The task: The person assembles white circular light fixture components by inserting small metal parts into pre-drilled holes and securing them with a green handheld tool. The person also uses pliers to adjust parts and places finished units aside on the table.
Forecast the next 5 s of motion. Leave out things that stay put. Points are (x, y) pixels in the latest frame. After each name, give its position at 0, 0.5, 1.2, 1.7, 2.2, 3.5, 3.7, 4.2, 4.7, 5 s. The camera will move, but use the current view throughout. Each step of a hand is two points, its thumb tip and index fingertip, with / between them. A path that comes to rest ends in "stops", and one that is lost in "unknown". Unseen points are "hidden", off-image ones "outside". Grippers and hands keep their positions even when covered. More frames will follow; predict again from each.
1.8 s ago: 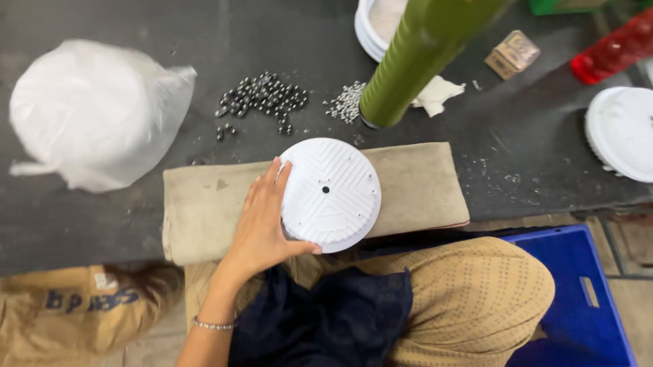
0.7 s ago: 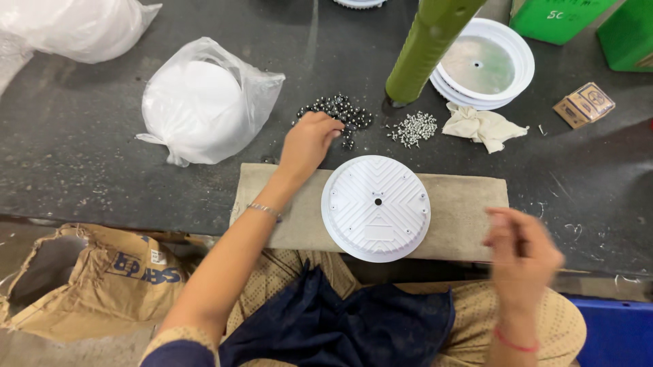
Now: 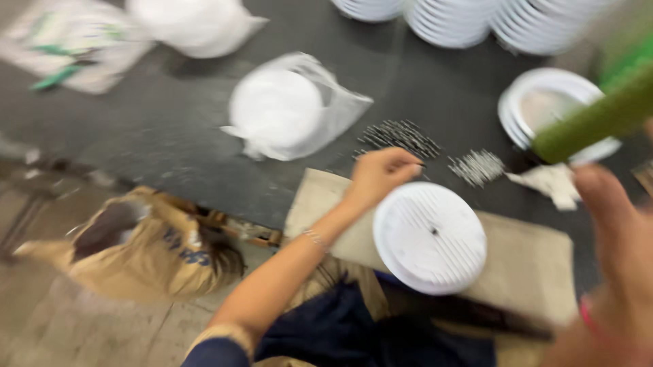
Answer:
green electric screwdriver: (602, 117) outside outside outside outside (589, 193) (578, 191) (555, 178) (572, 191) (565, 194)
small black clip with screws: (421, 165) (414, 223) (436, 222) stops
left hand: (417, 169)/(418, 163) (407, 222)/(416, 221) (435, 226)/(439, 221) (425, 232)/(441, 224) (402, 242)/(440, 227) (411, 240)/(431, 221) (410, 240)/(430, 222) stops
right hand: (580, 177)/(607, 153) (614, 144)/(622, 161) outside outside outside (492, 174)/(502, 185) (483, 177)/(495, 185) (461, 169)/(466, 191) (470, 175)/(479, 188) (467, 177)/(488, 179)

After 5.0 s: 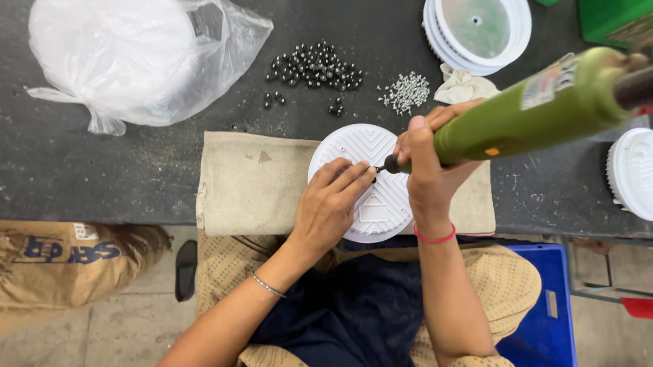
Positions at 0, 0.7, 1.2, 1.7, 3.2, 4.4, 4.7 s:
white round ribbed light housing: (365, 182) (365, 182) (365, 182) (365, 182) (387, 202) (389, 192) (389, 192)
green electric screwdriver: (510, 120) (566, 153) (547, 134) (560, 138) outside stops
left hand: (353, 193)/(371, 169) (354, 184)/(339, 144) (353, 182)/(339, 142) (357, 184)/(344, 143) (344, 248)/(358, 238) (152, 62)/(186, 29) (126, 74)/(173, 18)
right hand: (417, 121)/(441, 121) (445, 123)/(468, 129) (438, 118)/(458, 124) (425, 113)/(445, 119) (438, 191)/(425, 175) (453, 170)/(446, 166) (452, 169)/(445, 165)

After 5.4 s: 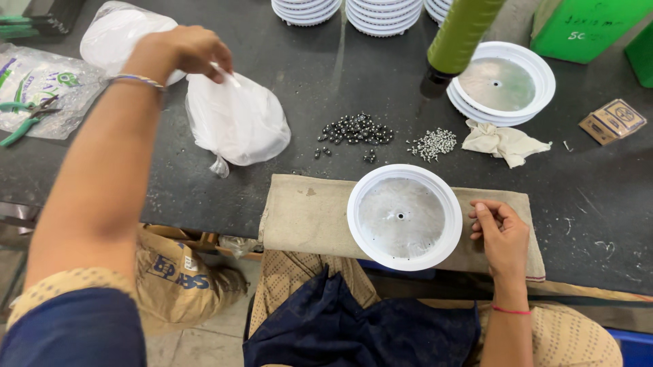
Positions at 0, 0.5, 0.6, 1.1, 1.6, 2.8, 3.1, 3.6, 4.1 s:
white diffuser disc: (235, 114) (218, 104) (219, 75) (274, 227) (401, 268) (399, 276) (400, 242) (404, 217) (403, 217)
left hand: (220, 84)/(228, 73) (197, 66)/(197, 62) (182, 52)/(184, 52) (213, 215)/(209, 201) (352, 262)/(354, 244) (342, 269)/(349, 251) (347, 222)/(350, 210) (361, 205)/(360, 188) (362, 208)/(361, 186)
right hand: (480, 206)/(474, 203) (479, 206)/(473, 203) (480, 207)/(474, 204) (494, 233)/(481, 227) (452, 294)/(445, 281) (452, 297)/(450, 282) (458, 260)/(461, 246) (457, 235)/(460, 223) (451, 234)/(460, 221)

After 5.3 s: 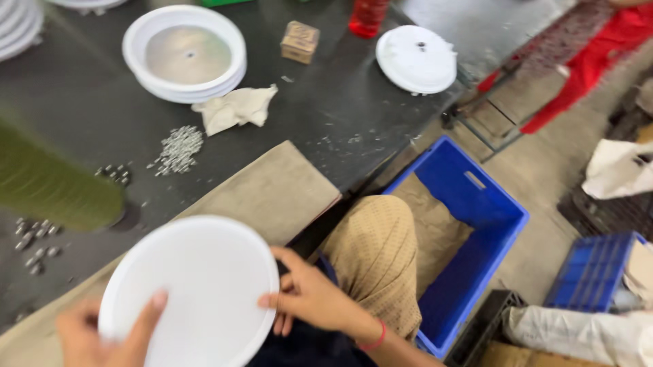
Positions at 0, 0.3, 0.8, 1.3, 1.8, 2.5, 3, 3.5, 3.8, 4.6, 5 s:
white round ribbed light housing: (190, 298) (180, 323) outside outside outside outside outside outside outside stops
white diffuser disc: (192, 296) (185, 319) hidden hidden hidden hidden hidden hidden hidden hidden hidden
small black clip with screws: hidden hidden (174, 277) (184, 288) (183, 293) stops
left hand: (157, 302)/(114, 309) (160, 333)/(98, 318) (165, 332)/(150, 288) (203, 344)/(186, 327) (200, 354)/(186, 335) (205, 353)/(185, 343) (209, 355)/(187, 344) (211, 356)/(187, 347) (208, 363)/(186, 349) outside/(183, 353) outside/(182, 352)
right hand: (265, 298)/(265, 254) (260, 313)/(257, 260) (218, 288)/(181, 264) (231, 309)/(201, 290) (225, 318)/(196, 301) (232, 316)/(200, 302) (230, 319)/(201, 303) (232, 321)/(202, 306) stops

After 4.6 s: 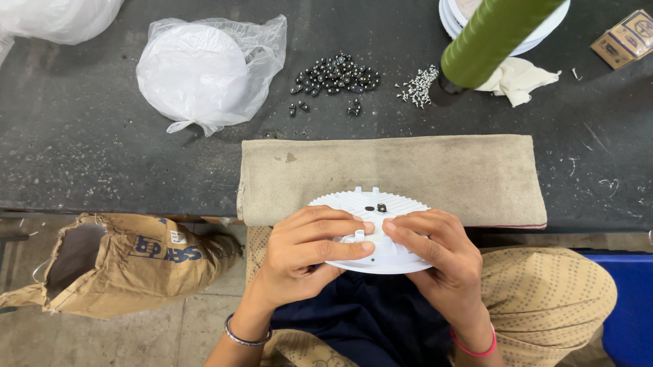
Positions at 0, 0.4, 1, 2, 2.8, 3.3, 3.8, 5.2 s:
white round ribbed light housing: (371, 231) (371, 232) (385, 218) (396, 202) (408, 205) (396, 220) (388, 227) (398, 201)
green electric screwdriver: (490, 39) (490, 39) (490, 39) (490, 39) (490, 39) (490, 39) (490, 39) outside
small black clip with screws: (382, 207) (382, 208) (382, 197) hidden (398, 185) (396, 199) (396, 203) hidden
left hand: (347, 259)/(367, 248) (343, 260)/(367, 247) (353, 238)/(371, 226) (368, 214)/(376, 197) (376, 222)/(401, 205) (373, 234)/(380, 190) (374, 240)/(373, 191) (384, 213)/(387, 193)
right hand: (389, 253)/(390, 224) (388, 254)/(390, 225) (400, 233)/(429, 192) (397, 205)/(435, 187) (431, 106)/(434, 108) (442, 134)/(439, 132) (411, 249)/(397, 241) outside

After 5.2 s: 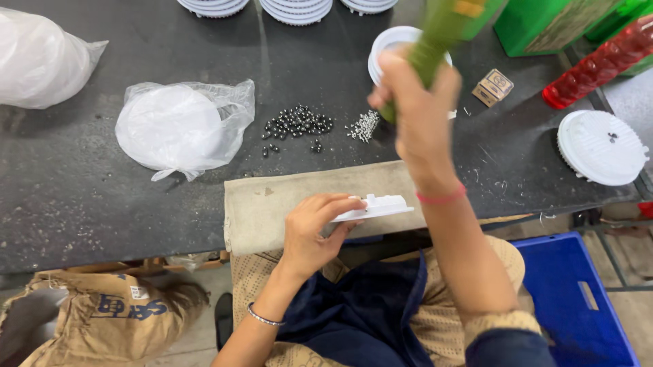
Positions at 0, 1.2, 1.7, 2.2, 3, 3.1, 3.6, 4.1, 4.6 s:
white round ribbed light housing: (367, 208) (359, 197) (361, 196) (346, 218) (352, 218) (350, 222) (345, 227) (356, 217) (354, 219)
green electric screwdriver: (437, 41) (505, 118) (515, 96) (469, 85) (346, 53) stops
left hand: (358, 219)/(359, 202) (357, 210)/(358, 192) (362, 207)/(346, 165) (317, 228)/(319, 205) (344, 227)/(353, 212) (337, 230)/(350, 217) (329, 243)/(344, 231) (346, 234)/(346, 219) (341, 235)/(346, 221)
right hand: (385, 49)/(392, 63) (436, 137)/(436, 163) (401, 143)/(413, 161) (449, 156)/(453, 121) (367, 227)/(360, 204) (367, 231)/(359, 208) (369, 248)/(363, 217) (380, 152)/(381, 145) (366, 144)/(372, 142)

